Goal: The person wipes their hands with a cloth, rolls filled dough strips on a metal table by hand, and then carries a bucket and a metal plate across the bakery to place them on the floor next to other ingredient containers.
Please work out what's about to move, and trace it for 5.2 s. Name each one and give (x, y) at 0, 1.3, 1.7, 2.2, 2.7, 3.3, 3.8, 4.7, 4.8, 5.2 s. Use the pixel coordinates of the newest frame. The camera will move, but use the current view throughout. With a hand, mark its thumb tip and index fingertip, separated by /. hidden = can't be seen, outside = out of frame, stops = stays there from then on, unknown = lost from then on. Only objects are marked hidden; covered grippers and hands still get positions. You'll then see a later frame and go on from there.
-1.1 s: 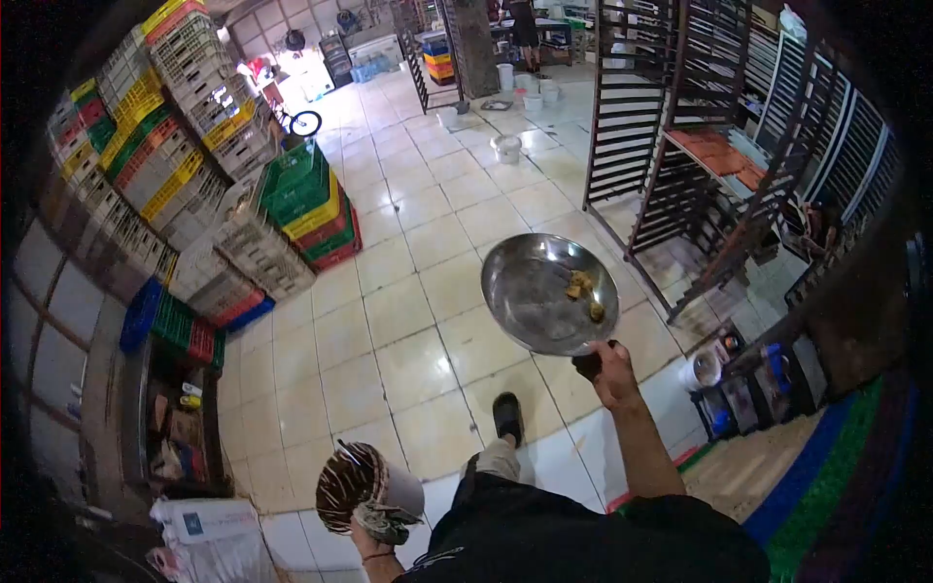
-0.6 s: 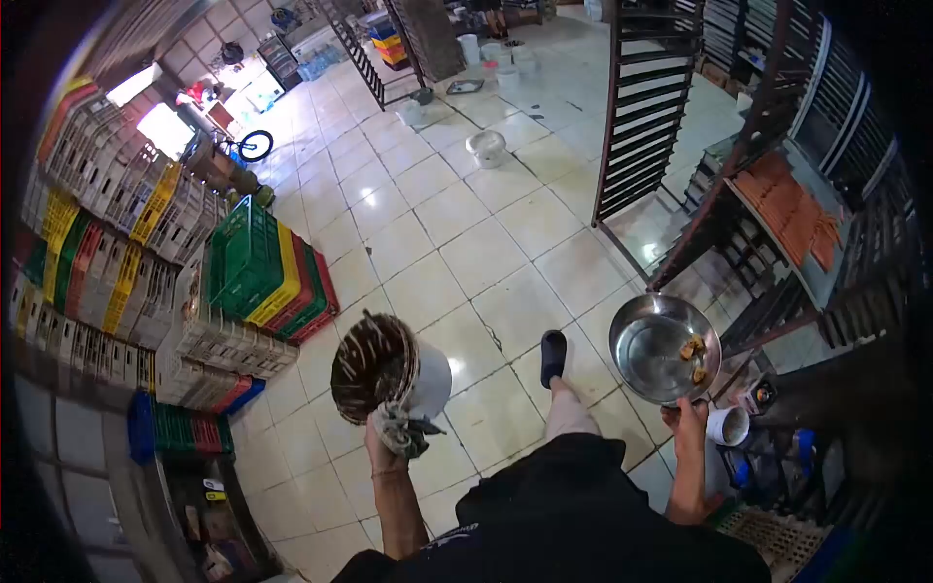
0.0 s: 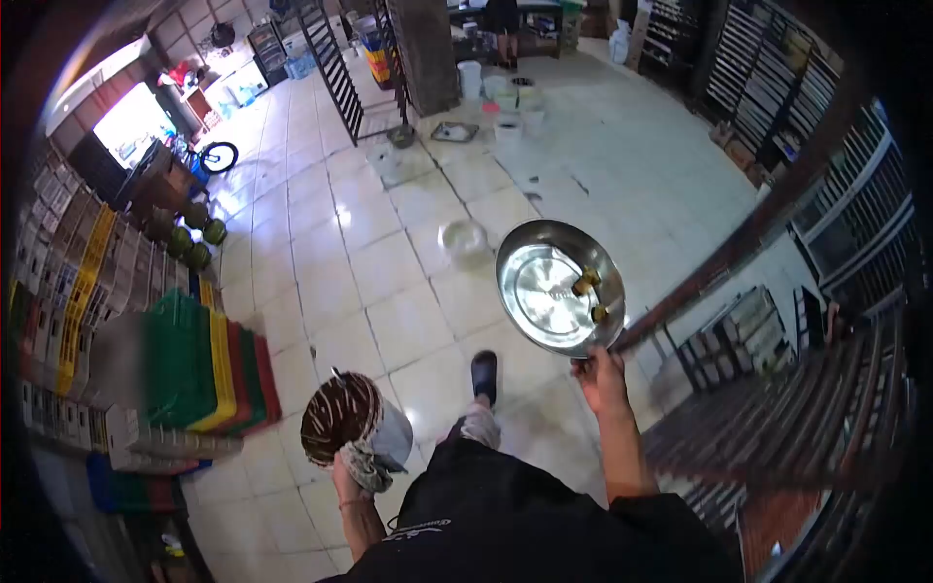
chocolate-smeared white bucket: (354, 424) (514, 68) (554, 74) (561, 112) (554, 94) (554, 94) (554, 94) hidden hidden hidden
round metal plate: (561, 287) (607, 39) (601, 37) (576, 58) (557, 51) (557, 45) (538, 75) (532, 50) hidden hidden
grey checked cloth: (367, 465) (518, 77) (552, 81) (561, 121) (563, 87) (568, 91) (540, 104) (550, 56) (553, 60) (597, 71)
left hand: (343, 443)/(354, 439) (508, 70)/(514, 73) (548, 76)/(548, 81) (556, 118)/(553, 121) (561, 84)/(558, 94) (560, 88)/(564, 96) (533, 97)/(534, 107) (546, 54)/(546, 58) (551, 58)/(551, 61) (596, 72)/(595, 70)
right hand: (592, 348)/(588, 346) (621, 83)/(622, 84) (621, 82)/(622, 84) (608, 95)/(608, 98) (581, 89)/(581, 91) (569, 83)/(564, 82) (558, 80)/(558, 80) (546, 65)/(540, 66) (546, 50)/(541, 54) (540, 96)/(537, 101)

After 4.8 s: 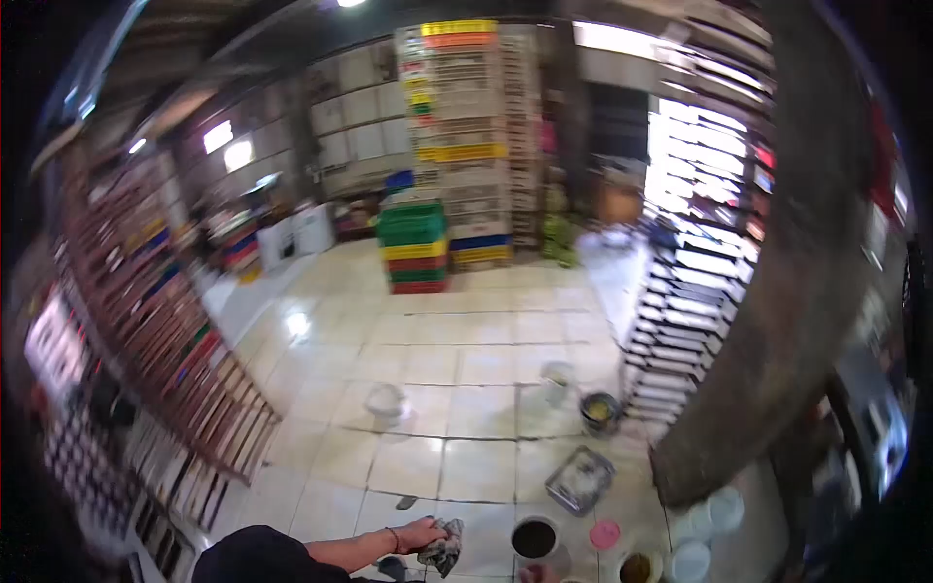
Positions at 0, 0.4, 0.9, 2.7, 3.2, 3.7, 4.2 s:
grey checked cloth: (443, 545) (265, 433) hidden (254, 295) (250, 234) (223, 243) (217, 233)
left hand: (445, 539)/(448, 541) (264, 427)/(264, 422) (251, 457)/(257, 461) (260, 290)/(258, 295) (249, 235)/(250, 238) (226, 245)/(225, 247) (213, 232)/(213, 234)
right hand: (518, 579)/(525, 570) (429, 509)/(430, 505) (352, 410)/(354, 405) (253, 184)/(248, 185) (249, 231)/(250, 233) (223, 238)/(223, 241) (217, 231)/(216, 232)

